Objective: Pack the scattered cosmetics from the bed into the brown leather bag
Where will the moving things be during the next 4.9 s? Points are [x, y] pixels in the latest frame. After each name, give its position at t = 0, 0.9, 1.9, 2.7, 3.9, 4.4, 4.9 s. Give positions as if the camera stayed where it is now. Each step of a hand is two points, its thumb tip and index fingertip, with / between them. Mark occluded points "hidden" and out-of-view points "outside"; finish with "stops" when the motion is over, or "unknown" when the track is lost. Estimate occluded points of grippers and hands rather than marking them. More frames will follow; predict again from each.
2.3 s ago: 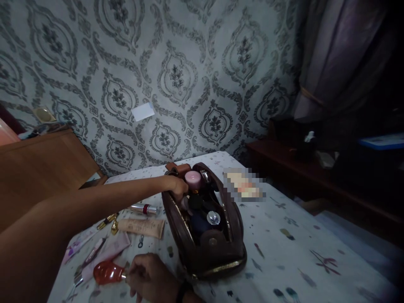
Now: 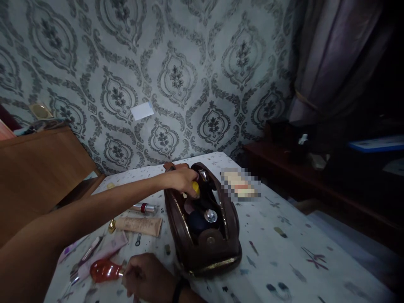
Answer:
left hand: [194, 199]/[195, 187] [195, 203]/[204, 206] [202, 214]/[204, 203] [189, 219]/[202, 199] [200, 232]/[203, 205] [203, 232]/[209, 204] [197, 227]/[206, 204]

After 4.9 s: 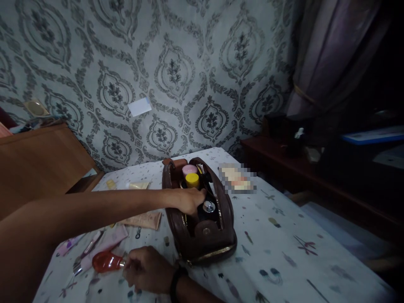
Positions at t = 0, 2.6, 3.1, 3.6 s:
left hand: [194, 219]/[203, 197] [168, 183]/[171, 185] [173, 185]/[174, 186] [180, 191]/[183, 189]

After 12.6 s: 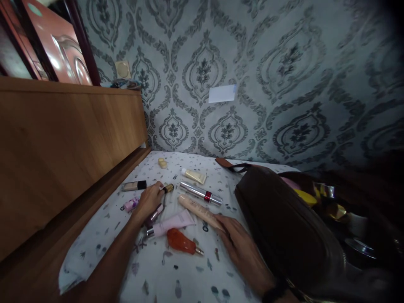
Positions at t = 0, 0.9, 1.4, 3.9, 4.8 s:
black and gold cosmetic tube: [166, 189] [166, 193] [166, 186] [213, 228] [220, 230]
peach squeeze tube: [201, 212] [197, 208] [186, 199] [199, 199] [199, 199]
left hand: [162, 191]/[164, 188] [171, 227]/[174, 220] [165, 187]/[165, 189] unknown
right hand: [220, 229]/[211, 218] [215, 220]/[208, 214] [202, 209]/[197, 201] [201, 242]/[212, 240] [206, 236]/[214, 239]

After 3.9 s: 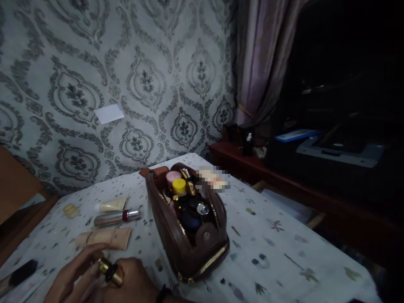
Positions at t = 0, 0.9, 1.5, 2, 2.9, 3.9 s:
black and gold cosmetic tube: [110, 271] [104, 276] [103, 275] [103, 274] [103, 276] [108, 275]
right hand: outside/[109, 289] [96, 293]/[108, 287] [96, 293]/[107, 288] [94, 295]/[104, 290] [96, 295]/[106, 288] outside/[111, 293]

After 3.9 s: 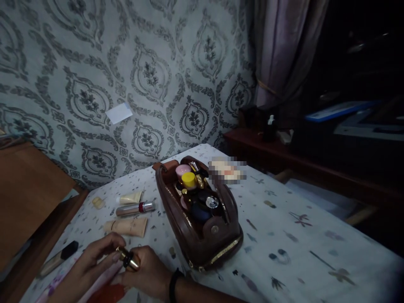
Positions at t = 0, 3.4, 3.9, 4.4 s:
black and gold cosmetic tube: [127, 258] hidden hidden [172, 171]
left hand: [121, 250]/[124, 252] [173, 174]/[176, 171] [176, 175]/[177, 171] [139, 190]/[140, 188]

